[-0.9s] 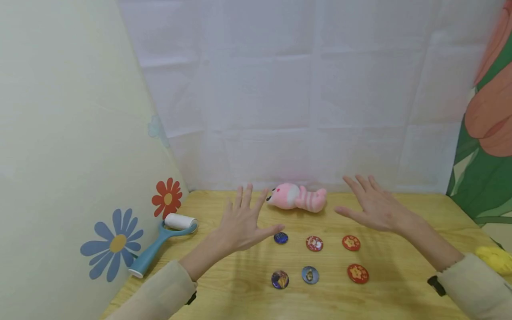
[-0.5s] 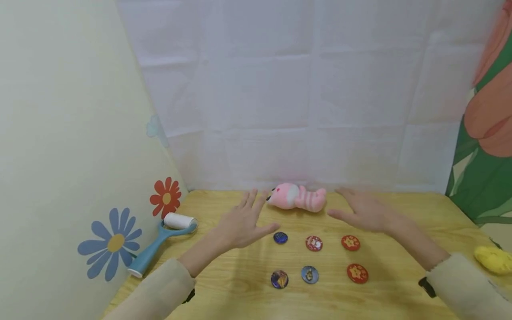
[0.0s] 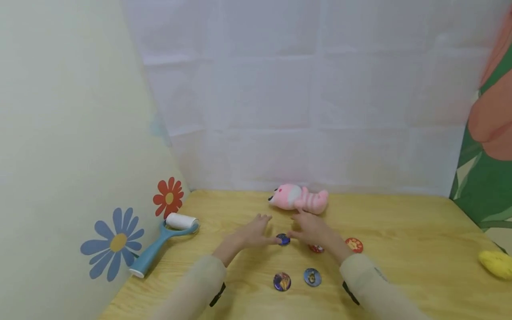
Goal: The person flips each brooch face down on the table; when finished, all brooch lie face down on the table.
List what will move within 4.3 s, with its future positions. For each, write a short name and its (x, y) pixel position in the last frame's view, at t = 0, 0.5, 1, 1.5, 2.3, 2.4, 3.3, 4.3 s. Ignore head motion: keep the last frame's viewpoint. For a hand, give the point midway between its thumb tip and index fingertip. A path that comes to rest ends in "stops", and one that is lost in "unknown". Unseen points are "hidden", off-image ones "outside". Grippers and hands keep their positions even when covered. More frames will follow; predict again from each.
left hand: (260, 225) (265, 235) (266, 236) stops
right hand: (273, 227) (268, 237) (265, 236) (266, 237) (267, 235) (267, 235) (270, 232) (266, 237)

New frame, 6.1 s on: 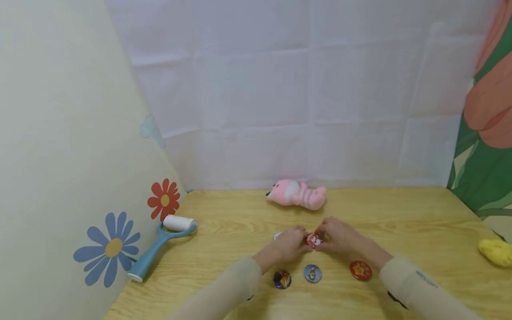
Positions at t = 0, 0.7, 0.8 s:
red and white patterned brooch: (314, 240) (315, 232) (316, 225)
left hand: (292, 245) (296, 236) (298, 227)
right hand: (299, 241) (298, 230) (298, 222)

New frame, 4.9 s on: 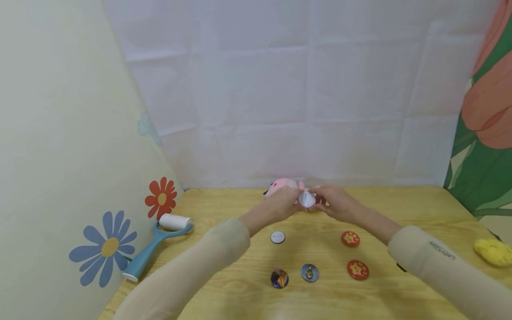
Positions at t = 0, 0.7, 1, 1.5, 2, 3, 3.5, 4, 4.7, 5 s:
red and white patterned brooch: (307, 199) (309, 212) (310, 218) (315, 227) (315, 231) (313, 233) stops
left hand: (287, 203) (295, 208) (296, 217) (291, 232) (292, 236) (304, 233) (319, 241) (320, 242) (329, 242) (328, 240)
right hand: (292, 200) (295, 214) (297, 220) (299, 228) (299, 231) (307, 227) (328, 230) (329, 235) stops

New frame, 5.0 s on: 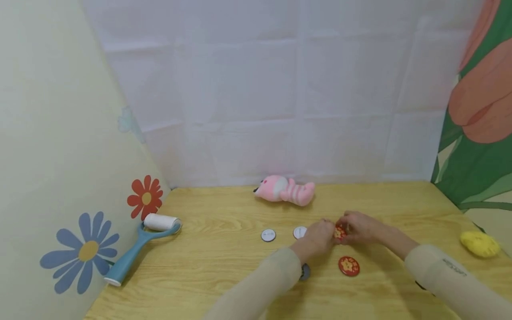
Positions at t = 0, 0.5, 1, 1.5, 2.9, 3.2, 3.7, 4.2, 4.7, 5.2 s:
red brooch with yellow star: (340, 232) (339, 219) (334, 209) (336, 211) (333, 206) (335, 208) (335, 210) (335, 212) (335, 215) (338, 216)
left hand: (317, 238) (314, 227) (312, 215) (313, 217) (310, 212) (312, 210) (313, 210) (314, 216) (314, 218) (314, 222)
right hand: (321, 233) (319, 220) (317, 211) (317, 213) (320, 207) (322, 207) (322, 210) (318, 205) (317, 213) (321, 214)

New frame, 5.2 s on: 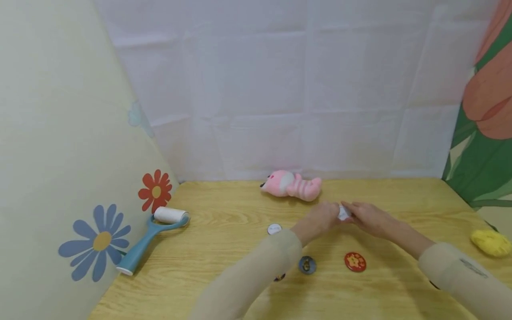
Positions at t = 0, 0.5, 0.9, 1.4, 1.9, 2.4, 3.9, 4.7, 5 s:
red brooch with yellow star: (343, 212) (344, 219) (345, 225) stops
purple and orange brooch: (280, 277) (280, 277) (280, 277) (280, 277) (280, 277) (280, 277) (278, 266) (278, 264) (278, 252)
left hand: (319, 218) (321, 224) (323, 230) (323, 233) (309, 232) (272, 251) (259, 266) (260, 264) (260, 252)
right hand: (326, 211) (328, 218) (329, 224) (330, 226) (326, 224) (281, 244) (262, 266) (262, 265) (262, 253)

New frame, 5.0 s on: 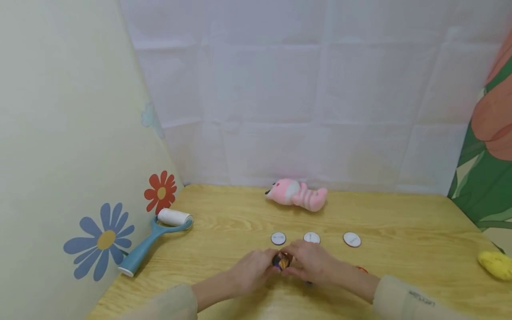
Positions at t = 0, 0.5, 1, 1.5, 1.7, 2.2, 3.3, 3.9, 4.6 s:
purple and orange brooch: (282, 260) (280, 239) (281, 236) (280, 232) (279, 230) (280, 227) (280, 236) (280, 249) (281, 268)
left hand: (263, 260) (261, 244) (263, 240) (265, 235) (262, 234) (261, 229) (263, 238) (262, 251) (263, 270)
right hand: (265, 261) (263, 241) (264, 237) (265, 231) (265, 230) (268, 232) (264, 236) (265, 248) (265, 267)

